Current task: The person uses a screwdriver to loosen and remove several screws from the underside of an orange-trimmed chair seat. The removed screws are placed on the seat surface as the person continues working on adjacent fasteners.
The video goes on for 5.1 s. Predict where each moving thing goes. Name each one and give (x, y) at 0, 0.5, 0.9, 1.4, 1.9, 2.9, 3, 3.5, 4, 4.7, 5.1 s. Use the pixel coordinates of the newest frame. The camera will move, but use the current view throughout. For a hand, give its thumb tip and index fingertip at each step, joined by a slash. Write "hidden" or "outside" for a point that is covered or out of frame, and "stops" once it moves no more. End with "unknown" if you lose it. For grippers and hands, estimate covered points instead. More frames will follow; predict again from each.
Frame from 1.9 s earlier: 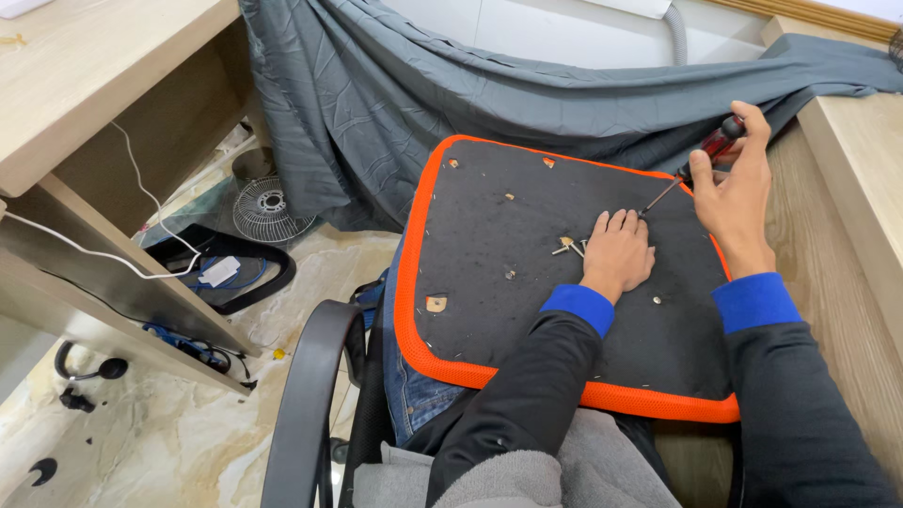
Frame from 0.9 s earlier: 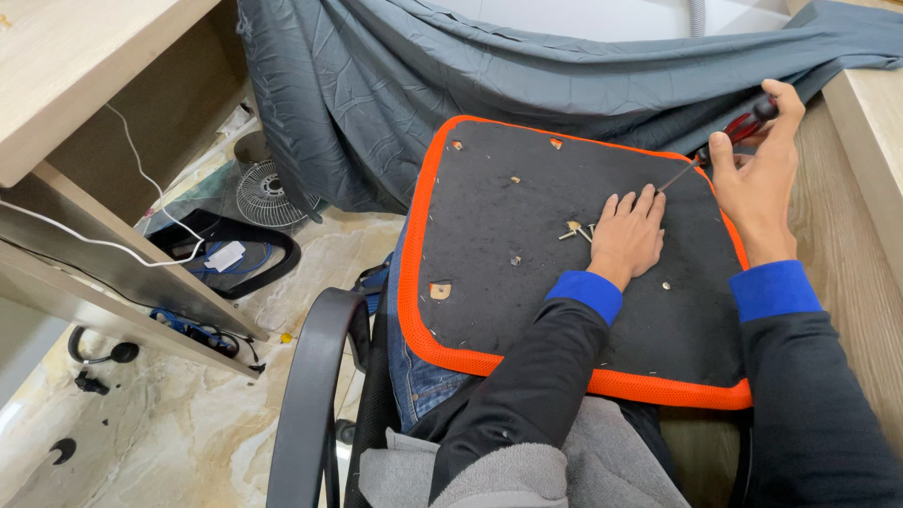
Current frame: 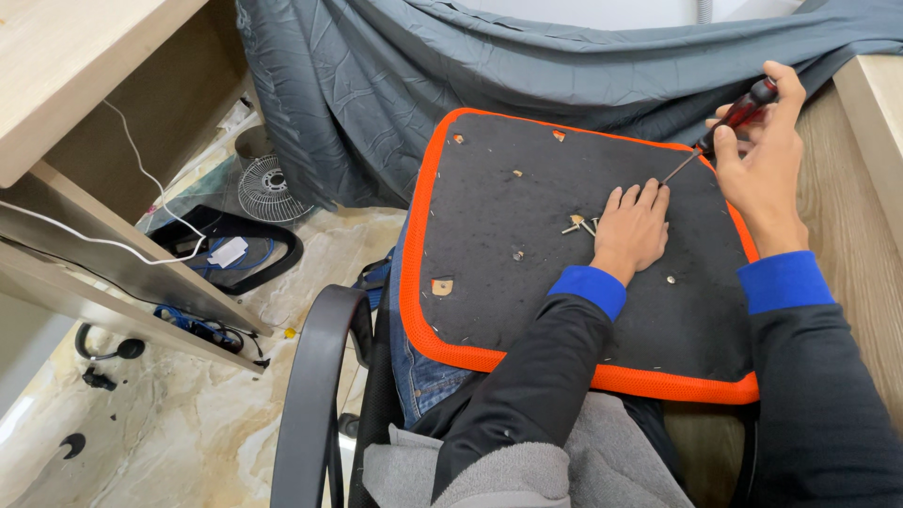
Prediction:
right hand: (724, 133)/(769, 79) (725, 123)/(773, 77) (737, 135)/(789, 77) (723, 136)/(772, 81) (737, 140)/(785, 85) (731, 137)/(782, 82) (734, 141)/(784, 80) (724, 138)/(781, 83) (730, 143)/(784, 87) (735, 146)/(800, 89) (722, 144)/(769, 90)

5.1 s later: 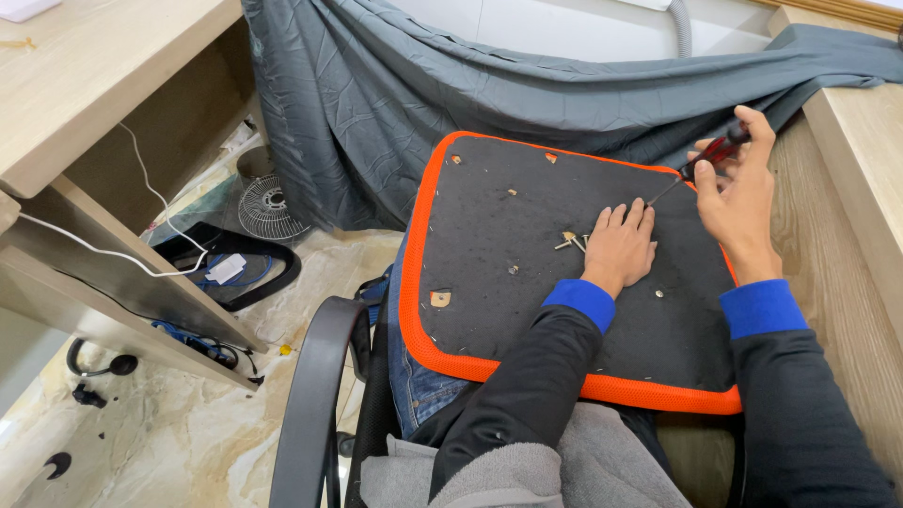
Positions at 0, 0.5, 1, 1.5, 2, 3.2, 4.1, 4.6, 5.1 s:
right hand: (702, 167)/(741, 118) (694, 160)/(740, 114) (711, 162)/(757, 113) (705, 164)/(750, 120) (710, 164)/(754, 108) (705, 162)/(753, 122) (705, 161)/(747, 117) (710, 164)/(756, 117) (713, 166)/(760, 117)

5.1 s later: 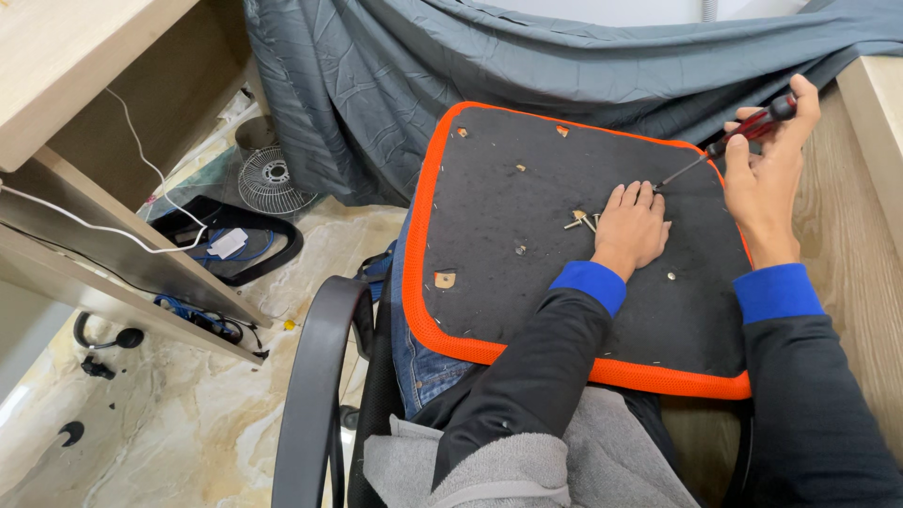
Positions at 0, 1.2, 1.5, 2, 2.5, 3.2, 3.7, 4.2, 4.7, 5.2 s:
red and black screwdriver: (728, 140) (761, 238) (768, 243) (771, 255) (766, 254) (766, 253) (768, 252) (767, 248) (760, 238) (764, 241)
left hand: (667, 224)/(656, 192) (662, 273)/(667, 267) (657, 274)/(669, 274) (653, 273)/(667, 275) (657, 271)/(671, 273) (658, 275)/(672, 272) (666, 281)/(673, 273) (682, 282)/(674, 270) stops
right hand: (738, 142)/(794, 88) (774, 235)/(829, 190) (779, 249)/(846, 213) (784, 256)/(859, 221) (777, 260)/(850, 223) (770, 256)/(848, 219) (777, 258)/(857, 220) (771, 247)/(854, 211) (766, 241)/(830, 204) (766, 235)/(840, 204)

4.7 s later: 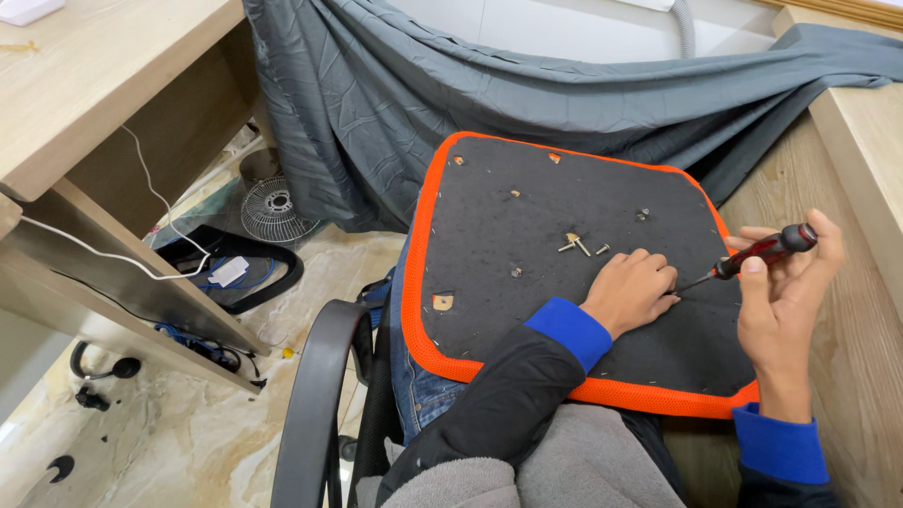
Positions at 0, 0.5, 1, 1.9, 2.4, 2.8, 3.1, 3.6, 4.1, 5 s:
red and black screwdriver: (744, 260) (747, 263) (756, 267) (742, 267) (743, 269) (744, 268) (748, 270) (752, 278) (751, 281) (744, 307)
left hand: (676, 302)/(666, 288) (677, 301)/(669, 289) (677, 301)/(668, 287) (666, 301)/(664, 293) (660, 300)/(662, 294) (657, 301)/(662, 294) (676, 305)/(666, 289) (676, 299)/(665, 284) (682, 299)/(668, 281) (675, 285)/(673, 279)
right hand: (749, 263)/(807, 227) (749, 257)/(816, 227) (756, 255)/(834, 224) (740, 267)/(810, 232) (746, 266)/(816, 227) (748, 273)/(812, 240) (770, 274)/(818, 240) (819, 292)/(781, 268) (829, 298)/(767, 280) (768, 260)/(768, 263)

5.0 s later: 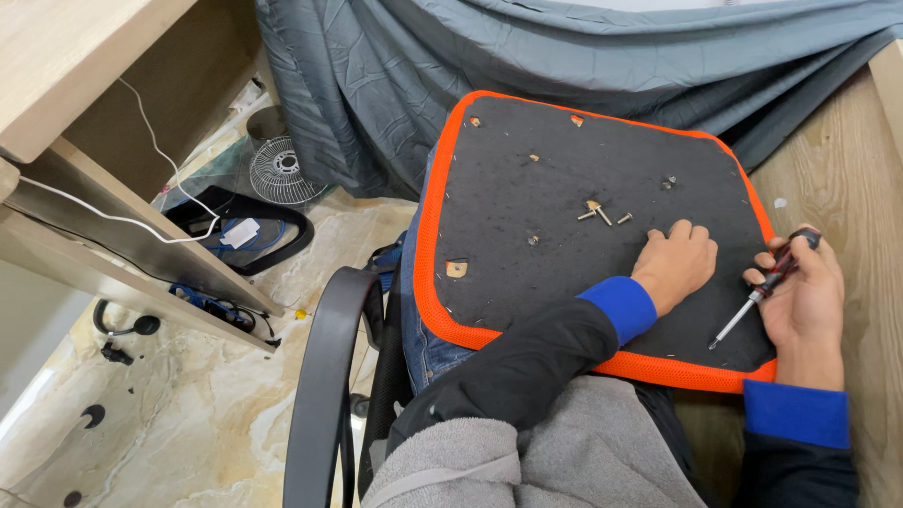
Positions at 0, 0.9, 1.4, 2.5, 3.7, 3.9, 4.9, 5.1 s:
red and black screwdriver: (769, 284) (760, 281) (763, 274) (595, 195) (701, 187) (699, 189) stops
silver screw: (586, 216) (586, 216) (586, 216) (586, 216) (586, 216) (578, 206) (550, 167) (546, 164)
left hand: (696, 260)/(694, 253) (629, 270)/(623, 236) (542, 254)/(539, 234) (530, 240)/(533, 227) (569, 232)/(559, 210) (580, 219)/(582, 201) (550, 167)/(544, 164) (548, 162)/(545, 155)
right hand: (801, 235)/(799, 238) (777, 233)/(765, 233) (785, 224)/(768, 217) (605, 192)/(629, 159) (747, 175)/(773, 169) (747, 177)/(775, 167) (747, 178)/(755, 171) (747, 180)/(757, 172)

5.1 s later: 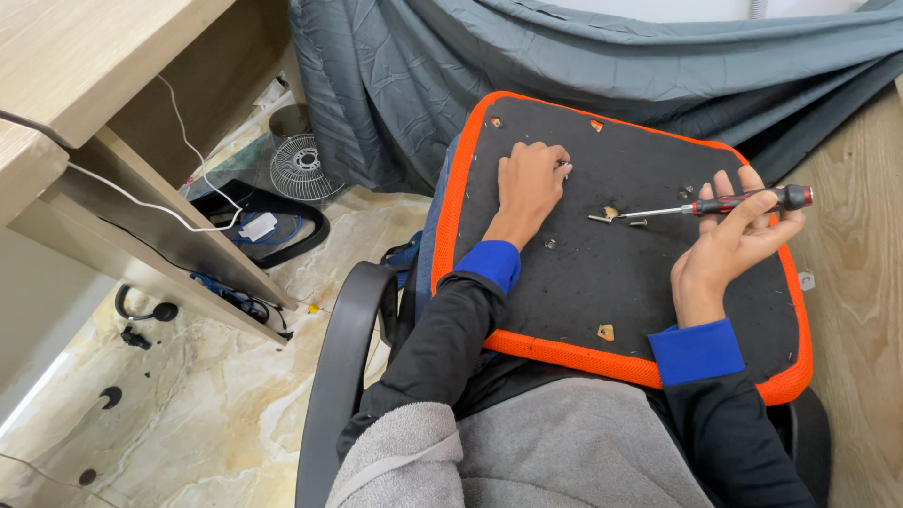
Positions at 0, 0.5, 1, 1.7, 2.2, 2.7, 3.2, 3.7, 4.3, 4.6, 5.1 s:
red and black screwdriver: (717, 206) (711, 208) (738, 211) (760, 203) (764, 221) (764, 234) (746, 162) (643, 126) (639, 140) (617, 146) (617, 148)
orange-trimmed chair seat: (618, 244) (618, 244) (620, 243) (618, 245) (624, 259) (628, 270) stops
silver screw: (567, 169) hidden hidden (554, 176) (554, 176) (554, 176) (554, 176) (554, 176) (554, 176) (554, 176) (552, 184)
left hand: (568, 167)/(565, 160) (548, 153)/(553, 152) (565, 180)/(557, 151) (526, 164)/(472, 121) (525, 174)/(478, 134) (523, 180)/(479, 144) (551, 194)/(551, 171) (551, 195)/(551, 175) stops
right hand: (772, 194)/(782, 187) (765, 195)/(773, 188) (808, 191)/(810, 171) (736, 210)/(745, 214) (743, 235)/(762, 227) (746, 250)/(760, 241) (745, 125)/(763, 107) (650, 115)/(699, 74) (634, 141)/(712, 99) (608, 149)/(671, 100) (606, 151)/(669, 102)

